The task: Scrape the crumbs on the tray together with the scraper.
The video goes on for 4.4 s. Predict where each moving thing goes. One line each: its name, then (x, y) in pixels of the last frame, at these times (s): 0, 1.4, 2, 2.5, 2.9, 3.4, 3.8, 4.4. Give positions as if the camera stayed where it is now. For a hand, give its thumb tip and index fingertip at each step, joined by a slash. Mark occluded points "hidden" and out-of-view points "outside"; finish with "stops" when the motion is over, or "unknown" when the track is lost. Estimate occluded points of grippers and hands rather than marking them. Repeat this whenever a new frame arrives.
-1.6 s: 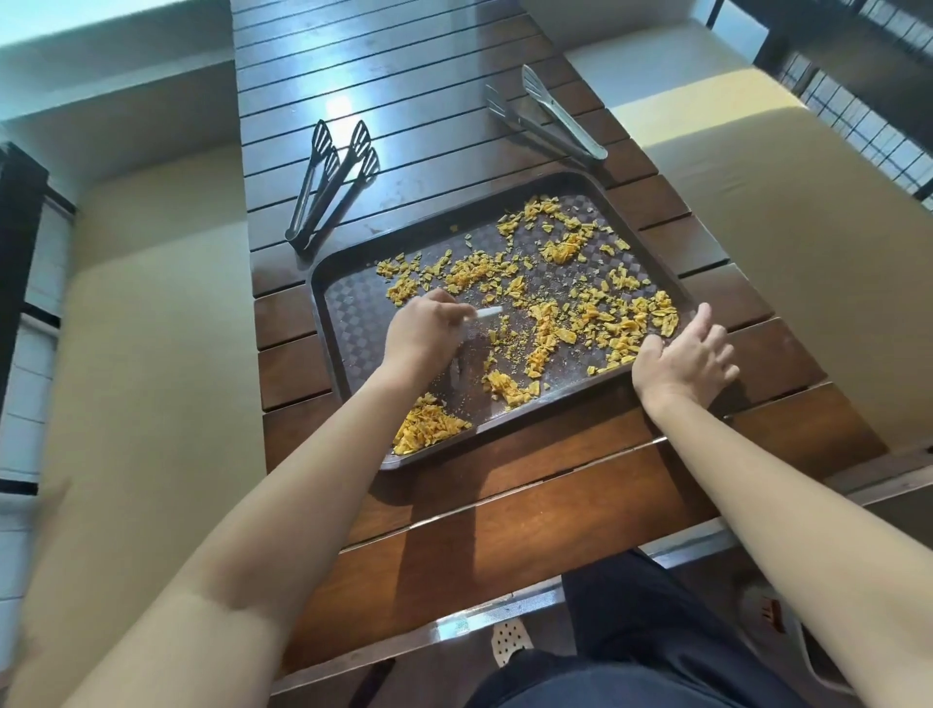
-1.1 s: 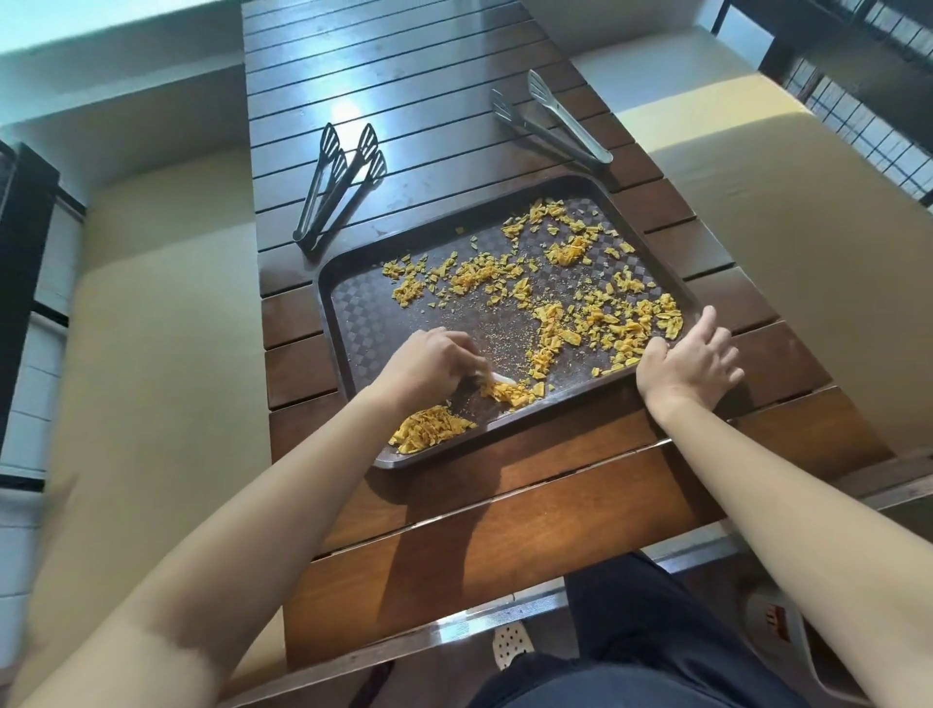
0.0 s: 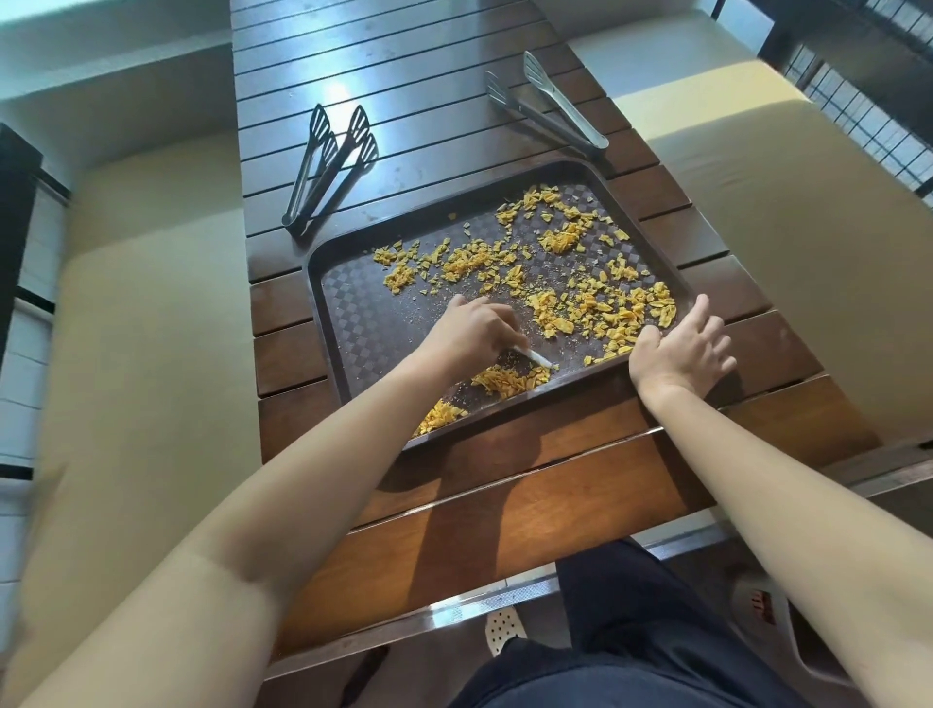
small white scraper: (531, 355) (468, 390) (480, 385) (361, 268) (394, 248) (377, 248) (456, 267) (446, 308)
left hand: (508, 344)/(528, 341) (451, 380)/(470, 377) (456, 368)/(479, 366) (349, 283)/(346, 277) (381, 267)/(389, 264) (371, 256)/(373, 254) (439, 271)/(447, 272) (430, 304)/(436, 296)

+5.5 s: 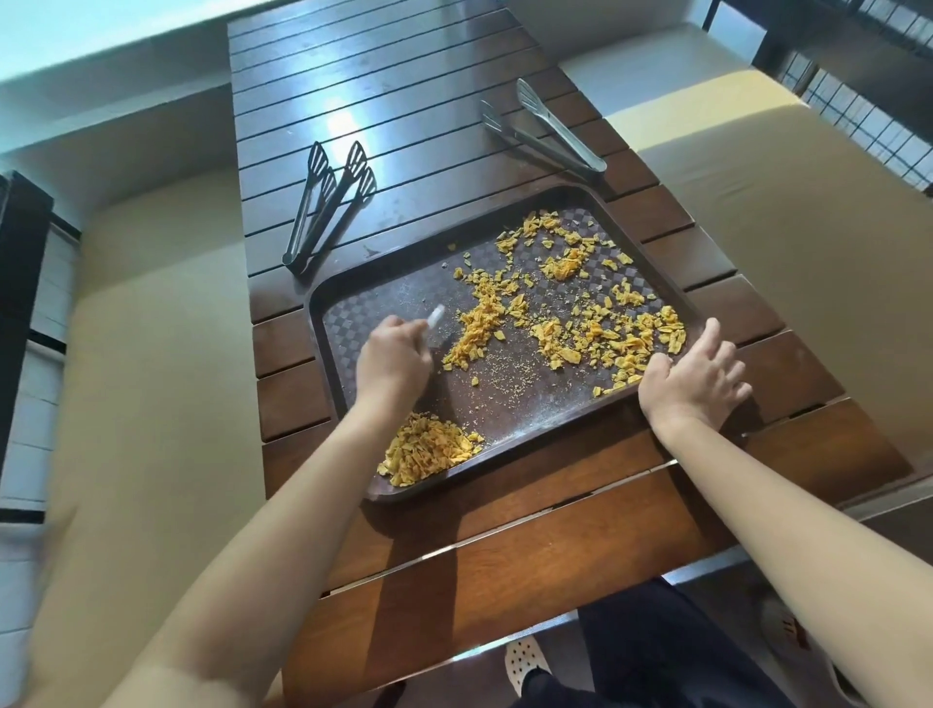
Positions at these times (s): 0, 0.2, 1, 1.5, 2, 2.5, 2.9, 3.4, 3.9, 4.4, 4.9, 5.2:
small white scraper: (433, 321) (398, 296) (481, 304) (462, 317) (485, 349) (511, 373) (493, 358) (517, 366) (471, 429) (441, 392) (485, 386) (485, 389)
yellow crumbs: (539, 324) (541, 322) (536, 324) (534, 341) (528, 344) (533, 349) (535, 349) (535, 353) (434, 448) stops
left hand: (423, 333)/(424, 318) (386, 309)/(390, 298) (467, 304)/(481, 303) (440, 313)/(456, 308) (465, 343)/(479, 338) (485, 367)/(504, 362) (470, 350)/(490, 346) (499, 354)/(516, 345) (449, 402)/(474, 403) (410, 386)/(436, 386) (455, 380)/(478, 377) (459, 377)/(482, 370)

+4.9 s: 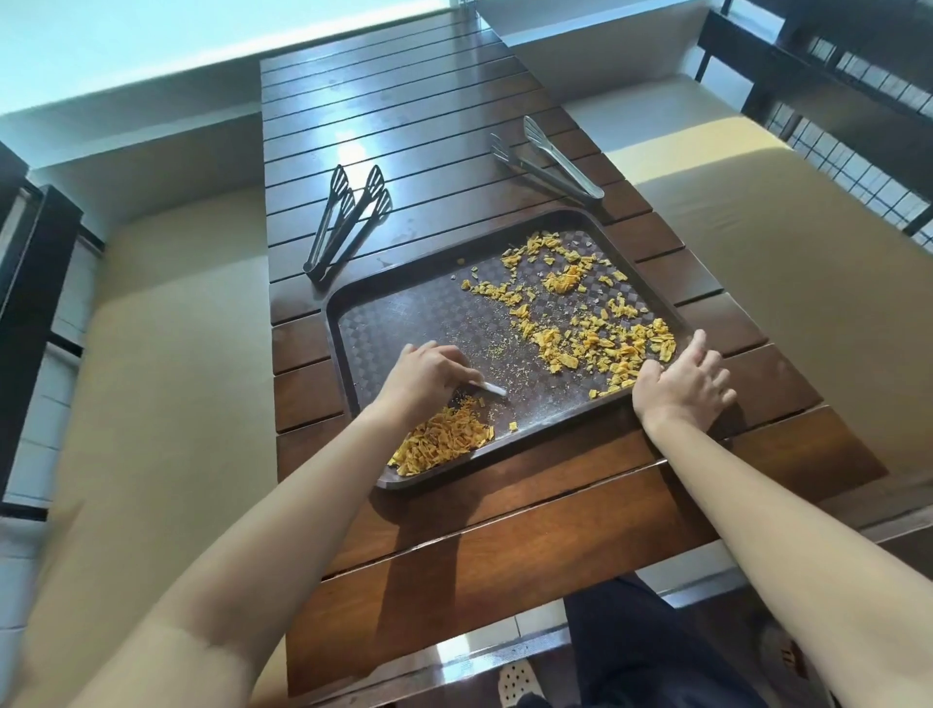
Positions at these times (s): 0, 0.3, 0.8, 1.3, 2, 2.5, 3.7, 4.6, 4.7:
small white scraper: (488, 387) (488, 388) (463, 334) (468, 270) (488, 254) (503, 287) (536, 322) (551, 388) (517, 396)
left hand: (460, 379)/(482, 378) (464, 376)/(486, 371) (437, 330)/(450, 325) (451, 285)/(463, 280) (479, 266)/(487, 261) (487, 287)/(495, 285) (516, 316)/(528, 314) (522, 373)/(546, 376) (493, 388)/(518, 388)

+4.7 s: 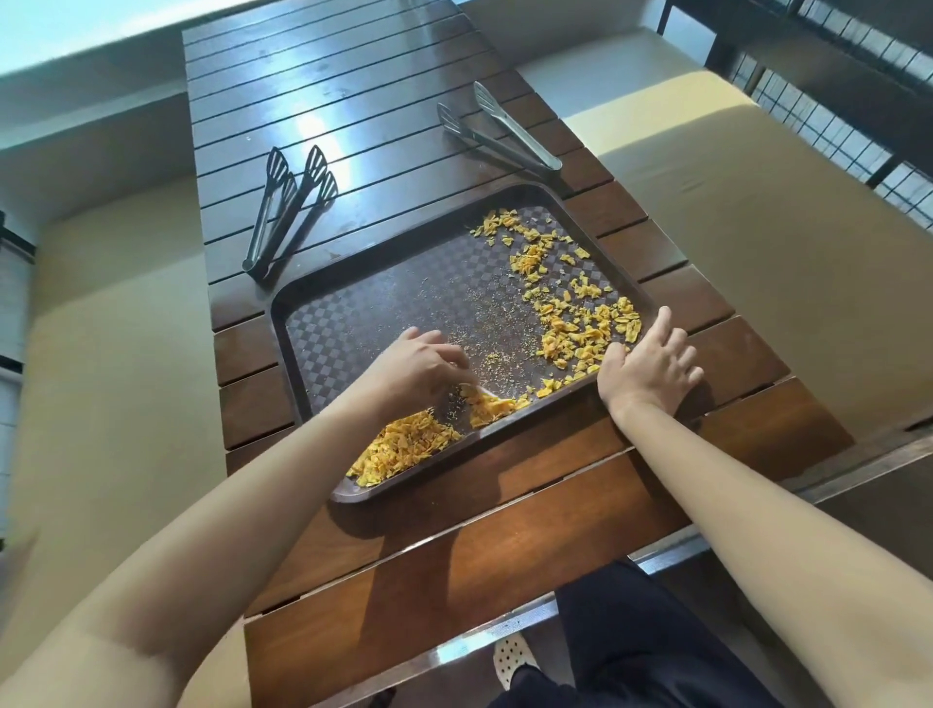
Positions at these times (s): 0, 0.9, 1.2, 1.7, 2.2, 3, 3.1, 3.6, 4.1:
small white scraper: (480, 391) (476, 352) (490, 359) (471, 357) (441, 400) (456, 427) (450, 432) (461, 320) (509, 247)
yellow crumbs: (404, 444) (415, 433) (422, 433) (417, 435) (408, 436) (416, 444) stops
left hand: (454, 384)/(480, 382) (446, 340)/(468, 337) (464, 350)/(487, 345) (446, 351)/(469, 347) (414, 392)/(443, 393) (425, 408)/(456, 404) (408, 418)/(441, 414) (439, 318)/(453, 316) (494, 260)/(512, 253)
right hand: (626, 341)/(673, 307) (626, 342)/(674, 307) (626, 342)/(674, 307) (624, 342)/(674, 308) (623, 340)/(673, 307) (627, 340)/(675, 307) (627, 341)/(676, 307) (632, 335)/(671, 309) (655, 326)/(667, 307)

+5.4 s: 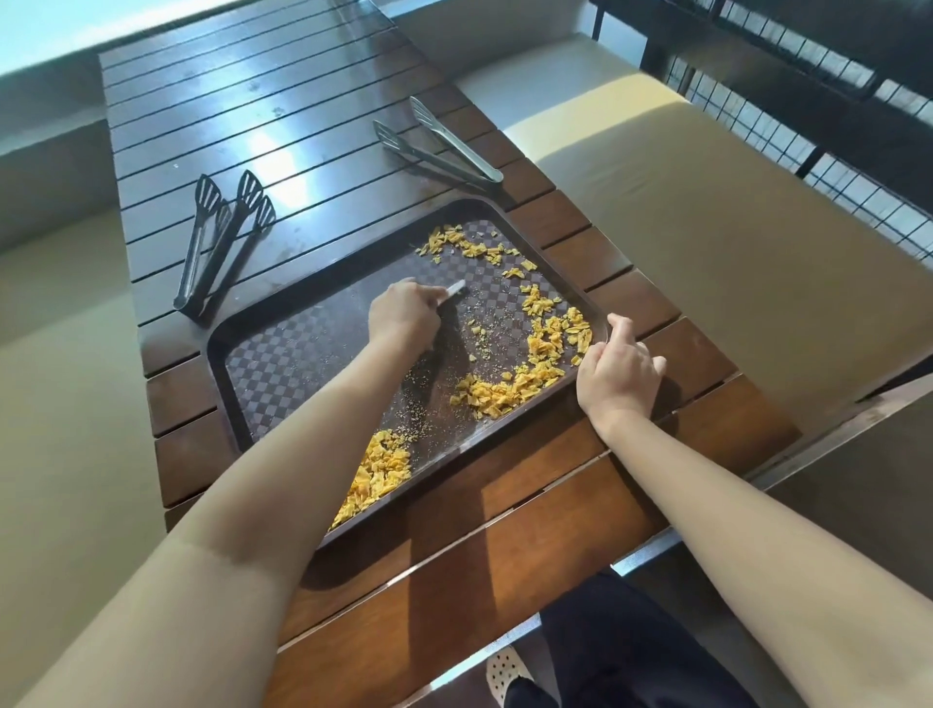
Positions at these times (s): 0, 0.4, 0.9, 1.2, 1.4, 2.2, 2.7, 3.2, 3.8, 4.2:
small white scraper: (450, 292) (482, 354) (509, 367) (496, 355) (533, 365) (492, 384) (450, 386) (443, 404) (432, 429) (478, 397)
yellow crumbs: (378, 470) (372, 477) (387, 476) (380, 474) (402, 474) (387, 475) (379, 464) (382, 461) (376, 470) (402, 459)
left hand: (430, 298)/(442, 290) (456, 352)/(476, 345) (482, 360)/(506, 353) (467, 347)/(487, 342) (501, 351)/(527, 351) (466, 368)/(491, 361) (424, 377)/(449, 369) (420, 385)/(447, 381) (412, 414)/(439, 417) (450, 380)/(477, 375)

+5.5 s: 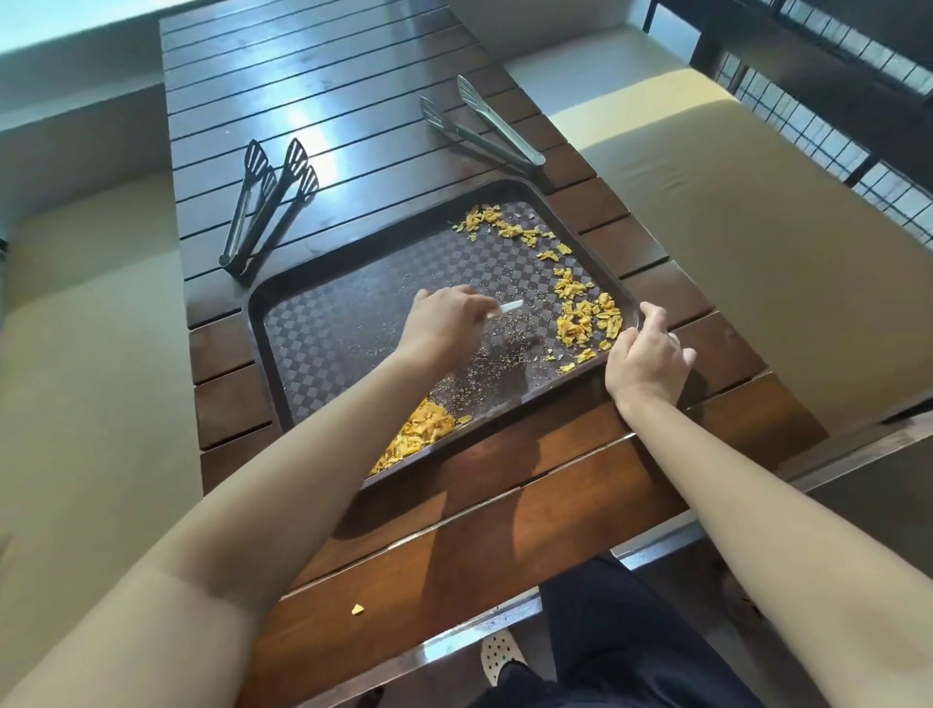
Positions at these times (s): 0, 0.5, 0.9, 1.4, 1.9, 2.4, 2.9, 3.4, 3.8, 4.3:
small white scraper: (506, 308) (576, 298) (560, 318) (526, 358) (576, 348) (527, 332) (540, 362) (528, 321) (533, 355) (530, 356)
yellow crumbs: (418, 431) (454, 427) (431, 432) (409, 435) (455, 425) (410, 433) (431, 431) (430, 425) (431, 425) (449, 416)
left hand: (486, 299)/(504, 294) (548, 291)/(575, 288) (537, 307)/(563, 303) (505, 338)/(530, 338) (550, 328)/(579, 330) (514, 315)/(537, 311) (526, 344)/(549, 347) (510, 307)/(528, 303) (512, 346)/(532, 343) (510, 346)/(532, 339)

